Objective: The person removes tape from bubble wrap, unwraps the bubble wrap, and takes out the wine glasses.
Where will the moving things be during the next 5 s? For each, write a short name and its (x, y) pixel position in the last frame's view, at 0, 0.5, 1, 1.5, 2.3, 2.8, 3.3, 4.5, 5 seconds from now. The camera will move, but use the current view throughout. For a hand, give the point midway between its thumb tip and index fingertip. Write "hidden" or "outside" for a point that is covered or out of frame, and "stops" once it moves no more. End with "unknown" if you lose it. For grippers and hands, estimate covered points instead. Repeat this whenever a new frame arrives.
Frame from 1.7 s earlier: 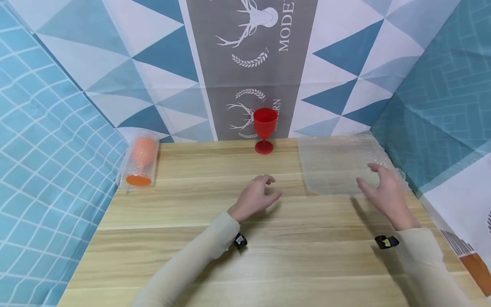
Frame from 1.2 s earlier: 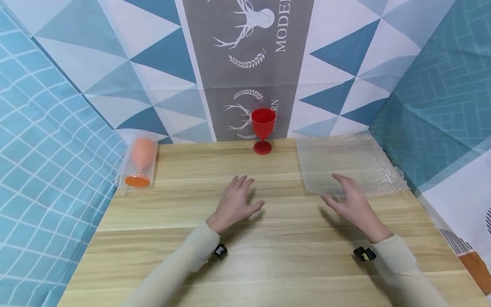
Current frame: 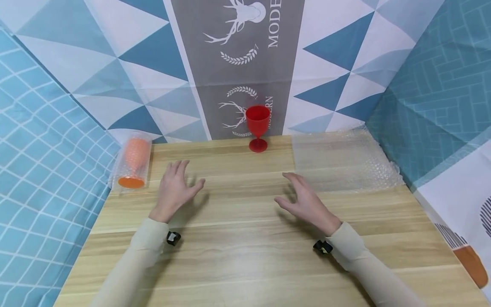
orange plastic wine glass: (135, 161) (135, 161) (135, 161) (135, 161) (134, 159) (138, 162) (147, 168) (195, 182) (216, 189)
clear bubble wrap sheet: (134, 164) (134, 164) (134, 164) (134, 164) (134, 160) (138, 162) (146, 168) (194, 182) (215, 189)
left hand: (190, 171) (164, 162) (146, 157) (135, 156) (127, 163) (131, 166) (142, 173) (191, 194) (214, 204)
right hand: (276, 187) (265, 191) (255, 193) (252, 196) unknown

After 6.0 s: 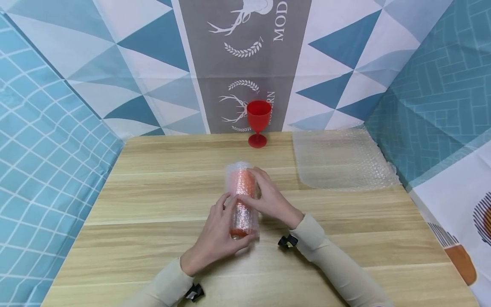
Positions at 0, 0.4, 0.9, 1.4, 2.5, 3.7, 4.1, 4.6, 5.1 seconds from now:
clear bubble wrap sheet: (242, 200) (243, 201) (243, 202) (238, 203) (245, 203) (252, 206) (250, 208) stops
left hand: (243, 218) (234, 208) (219, 198) (223, 201) (243, 206) (239, 189) (236, 182) (243, 186) (243, 187)
right hand: (238, 184) (240, 187) (244, 187) (242, 188) (254, 188) (251, 184) (248, 186) (249, 183) (247, 175)

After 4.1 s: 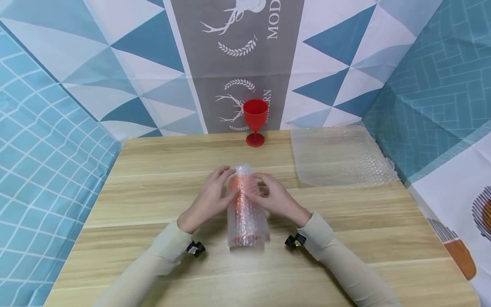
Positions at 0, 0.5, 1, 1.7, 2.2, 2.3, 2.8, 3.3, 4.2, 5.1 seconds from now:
left hand: (233, 181) (240, 186) (240, 187) (237, 187) (235, 187) (234, 188) (238, 191) (242, 199) stops
right hand: (245, 186) (246, 182) (244, 175) (250, 182) (255, 185) (256, 186) (254, 189) (252, 188) (244, 170) (254, 173)

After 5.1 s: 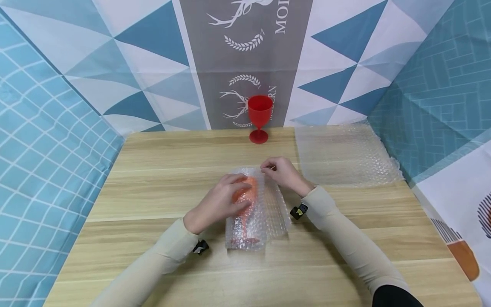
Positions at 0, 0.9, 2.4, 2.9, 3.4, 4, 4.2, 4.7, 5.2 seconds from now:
right hand: (258, 170) (264, 172) (272, 169) (268, 154) (259, 159) (266, 165) (268, 165) (275, 166) (269, 162)

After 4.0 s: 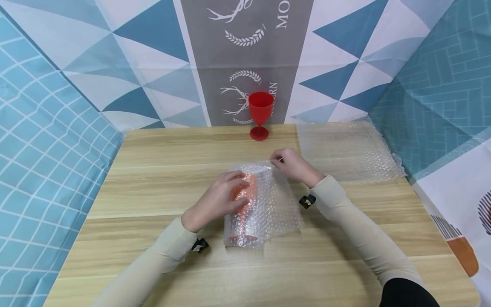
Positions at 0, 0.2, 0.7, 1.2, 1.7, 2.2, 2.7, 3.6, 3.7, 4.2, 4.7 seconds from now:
right hand: (267, 162) (269, 163) (275, 163) (270, 159) (257, 153) (252, 160) (258, 167) (262, 165) (262, 165) (260, 163) (256, 187)

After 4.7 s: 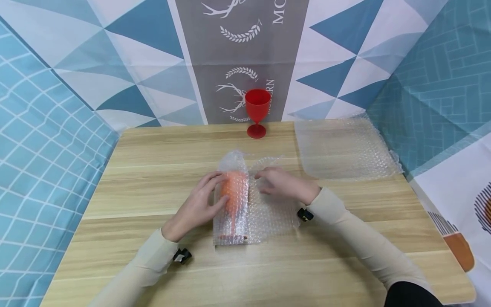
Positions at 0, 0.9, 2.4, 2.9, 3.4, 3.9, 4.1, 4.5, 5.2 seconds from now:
orange plastic wine glass: (234, 200) (246, 200) stops
clear bubble wrap sheet: (253, 201) (247, 201) (230, 200) (233, 200) stops
left hand: (223, 189) (217, 154) (182, 191) (185, 199) (184, 199) (189, 199) (202, 201) (213, 207) (213, 207)
right hand: (253, 186) (255, 201) (255, 200) (257, 195) stops

